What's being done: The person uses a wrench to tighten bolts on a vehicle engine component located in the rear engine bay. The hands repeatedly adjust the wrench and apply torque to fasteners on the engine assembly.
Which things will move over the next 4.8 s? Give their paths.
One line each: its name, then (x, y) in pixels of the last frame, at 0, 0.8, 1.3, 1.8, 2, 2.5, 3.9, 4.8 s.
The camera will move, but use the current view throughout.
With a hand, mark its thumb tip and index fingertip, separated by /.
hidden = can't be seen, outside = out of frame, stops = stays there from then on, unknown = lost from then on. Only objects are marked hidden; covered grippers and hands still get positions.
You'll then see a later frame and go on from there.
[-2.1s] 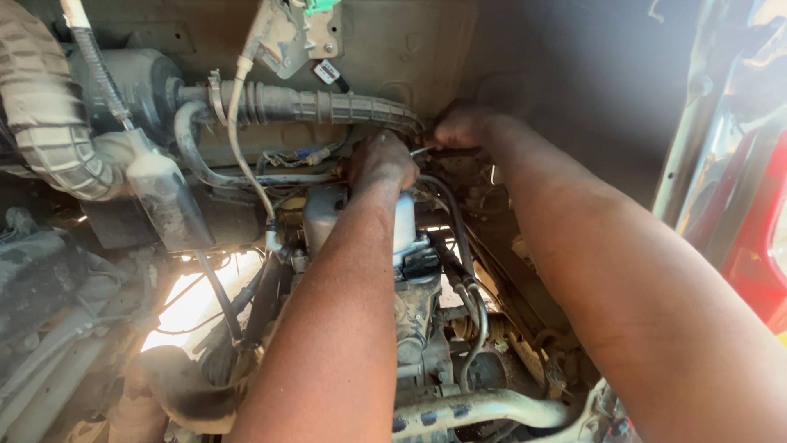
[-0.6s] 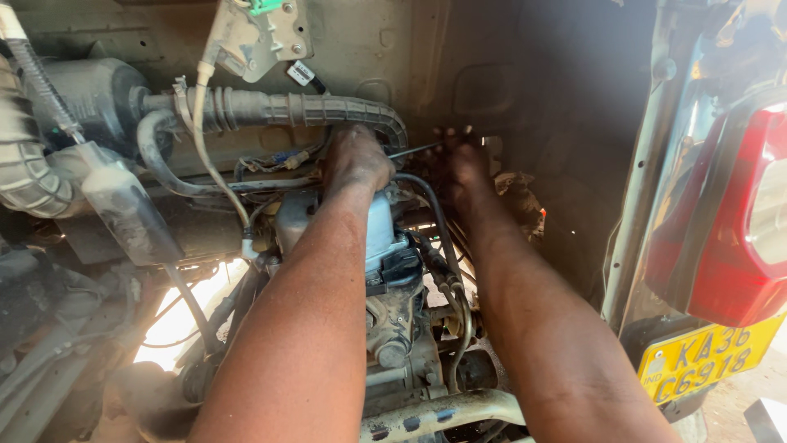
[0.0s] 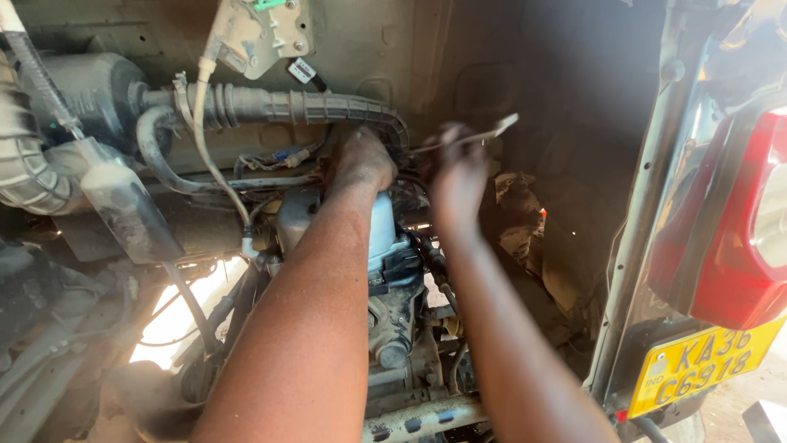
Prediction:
offset metal ring wrench: (462, 139) (415, 140) (436, 133) (455, 142) (462, 157) (459, 156) (421, 142) (437, 144)
left hand: (393, 164)/(371, 150) (396, 166)/(370, 151) (400, 163)/(373, 148) (404, 167)/(376, 150) (407, 180)/(382, 159) (388, 175)/(383, 163) (389, 182)/(370, 167) (387, 184)/(365, 172)
right hand: (443, 136)/(431, 140) (444, 129)/(426, 126) (466, 117)/(456, 116) (444, 138)/(440, 141) (444, 152)/(442, 153) (445, 153)/(446, 149) (419, 136)/(410, 137) (453, 131)/(447, 131)

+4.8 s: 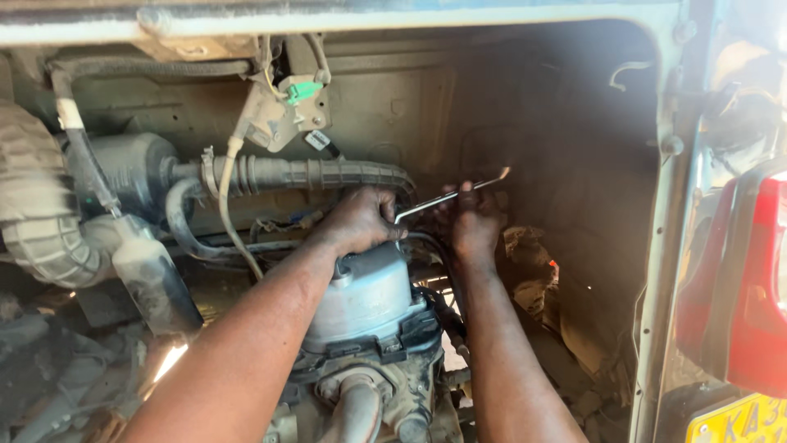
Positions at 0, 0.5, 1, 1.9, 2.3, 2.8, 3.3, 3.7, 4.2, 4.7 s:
offset metal ring wrench: (451, 194) (432, 203) (419, 194) (462, 191) (423, 198) (418, 202) (445, 192) (437, 199) (460, 193) (440, 195)
left hand: (404, 235)/(383, 225) (406, 238)/(386, 227) (406, 236)/(384, 224) (405, 231)/(383, 222) (406, 236)/(386, 225) (402, 222)/(405, 196) (405, 231)/(383, 220) (405, 235)/(381, 223) (396, 228)/(378, 217) (408, 228)/(386, 217)
right hand: (466, 183)/(460, 182) (438, 194)/(424, 200) (419, 190)/(413, 193) (479, 173)/(469, 169) (443, 202)/(430, 198) (413, 206)/(405, 202) (475, 179)/(466, 172) (453, 184)/(444, 185) (491, 179)/(487, 170) (450, 179)/(437, 185)

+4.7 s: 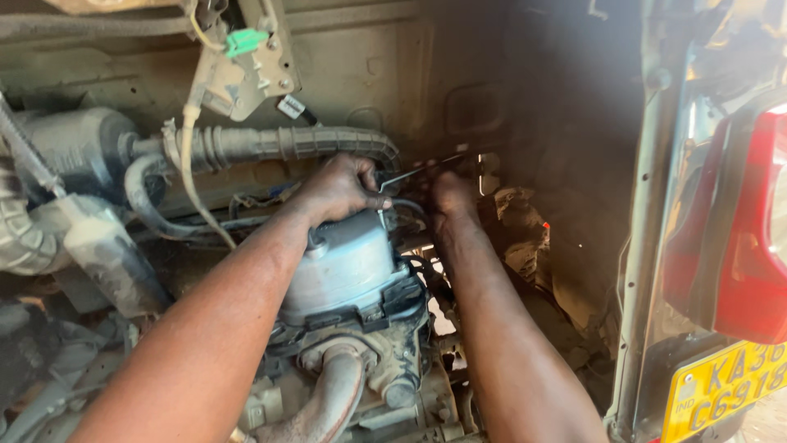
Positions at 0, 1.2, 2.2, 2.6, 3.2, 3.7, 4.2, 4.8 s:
offset metal ring wrench: (423, 169) (335, 207) (429, 171) (427, 178) (432, 170) (416, 175) (389, 187) (397, 156)
left hand: (388, 205)/(365, 195) (389, 187)/(374, 188) (386, 207)/(366, 191) (377, 216)/(363, 193) (354, 208)/(352, 194) (345, 207)/(350, 193) (366, 217)/(354, 176) (361, 216)/(361, 185)
right hand: (433, 151)/(419, 158) (321, 227)/(320, 218) (425, 169)/(420, 171) (418, 174)/(413, 175) (429, 196)/(433, 188) (378, 193)/(372, 183) (363, 214)/(383, 216) (365, 178)/(382, 178)

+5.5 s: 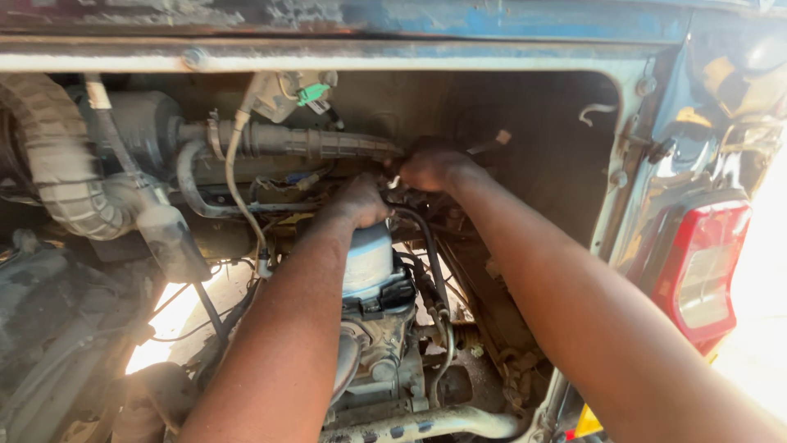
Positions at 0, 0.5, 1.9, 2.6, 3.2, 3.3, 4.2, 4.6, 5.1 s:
offset metal ring wrench: (450, 160) (429, 181) (400, 186) (584, 320) hidden hidden (430, 197) (431, 172) (440, 189)
left hand: (392, 213)/(385, 190) (386, 216)/(382, 188) (385, 210)/(393, 189) (392, 213)/(391, 197) (394, 210)/(388, 195) (393, 208)/(388, 192) (387, 215)/(388, 200) (391, 219)/(384, 171) (389, 216)/(388, 199)
right hand: (390, 170)/(403, 178) (391, 195)/(398, 196) (382, 187)/(385, 186) (517, 294)/(513, 271) (514, 352)/(500, 337) (518, 362)/(502, 347) (448, 206)/(447, 207) (395, 188)/(400, 185) (407, 194)/(435, 187)

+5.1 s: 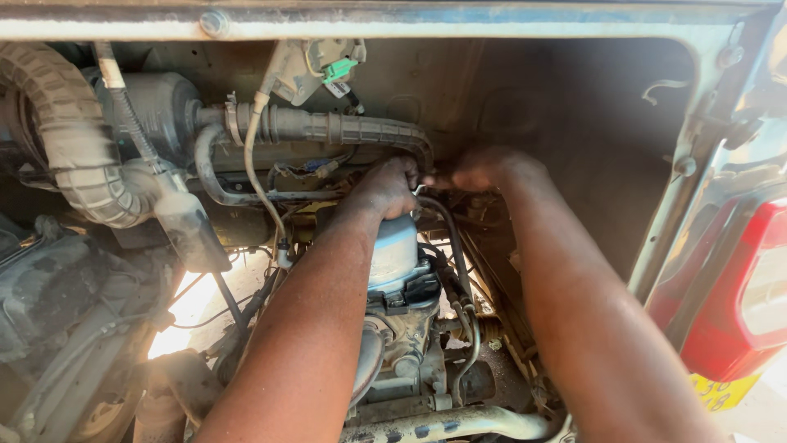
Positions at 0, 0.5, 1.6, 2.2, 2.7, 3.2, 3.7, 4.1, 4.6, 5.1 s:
offset metal ring wrench: (465, 177) (507, 210) (494, 182) (455, 169) (480, 173) (468, 176) (472, 171) (451, 175) (423, 237) (420, 240)
right hand: (430, 183)/(460, 175) (516, 195)/(507, 207) (514, 177)/(504, 172) (478, 165)/(465, 158) (516, 152)/(500, 149) (479, 171)/(471, 169) (502, 152)/(493, 152) (467, 161)/(457, 160) (392, 257)/(408, 229) (387, 267)/(405, 239)

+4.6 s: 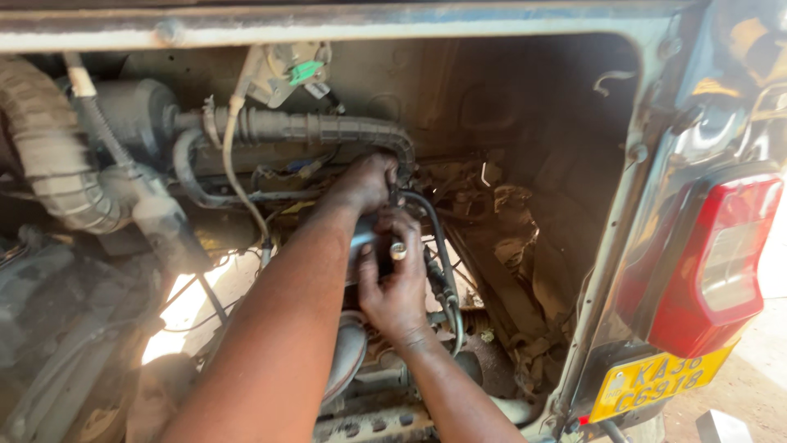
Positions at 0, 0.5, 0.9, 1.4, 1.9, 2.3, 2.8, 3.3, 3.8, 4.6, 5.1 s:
offset metal ring wrench: (396, 228) (394, 231) (402, 243) (435, 175) (395, 233) (448, 166) (419, 163) (453, 178) (446, 169) (458, 176) (411, 163)
left hand: (384, 193)/(386, 186) (380, 194)/(386, 185) (386, 198)/(387, 189) (400, 210)/(388, 190) (387, 182)/(386, 187) (397, 202)/(389, 186) (400, 203)/(395, 186) (396, 195)/(392, 174) (401, 204)/(389, 193) (400, 201)/(396, 186) (402, 209)/(387, 190)
right hand: (367, 249)/(381, 221) (363, 259)/(379, 230) (387, 233)/(387, 222) (455, 162)/(452, 157) (413, 204)/(412, 198) (480, 151)/(475, 145) (427, 151)/(417, 151) (463, 175)/(461, 167) (465, 152)/(454, 157) (478, 169)/(462, 166) (413, 161)/(406, 158)

